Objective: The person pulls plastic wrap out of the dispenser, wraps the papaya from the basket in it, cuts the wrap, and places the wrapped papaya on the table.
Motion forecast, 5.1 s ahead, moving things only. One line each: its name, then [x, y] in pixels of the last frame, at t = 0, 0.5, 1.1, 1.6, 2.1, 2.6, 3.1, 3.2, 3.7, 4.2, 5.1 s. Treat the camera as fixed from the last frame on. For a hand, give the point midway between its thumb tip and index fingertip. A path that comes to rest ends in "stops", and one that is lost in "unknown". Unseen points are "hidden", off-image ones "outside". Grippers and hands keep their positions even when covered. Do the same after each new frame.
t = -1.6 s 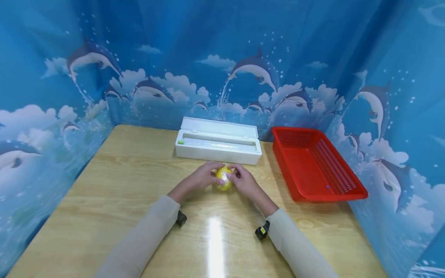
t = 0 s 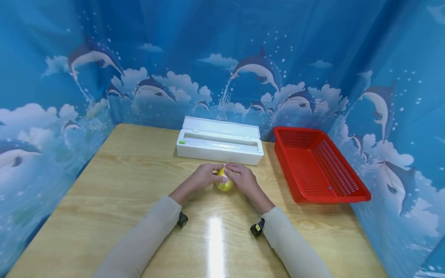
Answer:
yellow papaya in plastic wrap: [225, 179] [224, 180] [225, 180] [225, 180] [223, 179] [216, 177] [216, 177] [217, 177] [222, 177] stops
left hand: [226, 171] [226, 172] [224, 172] [224, 172] [220, 173] [209, 173] [209, 176] [209, 177] [220, 180] [219, 183] [219, 176]
right hand: [224, 167] [224, 168] [226, 170] [226, 169] [229, 170] [224, 176] [222, 174] [223, 172] [224, 171] [226, 174] [226, 176]

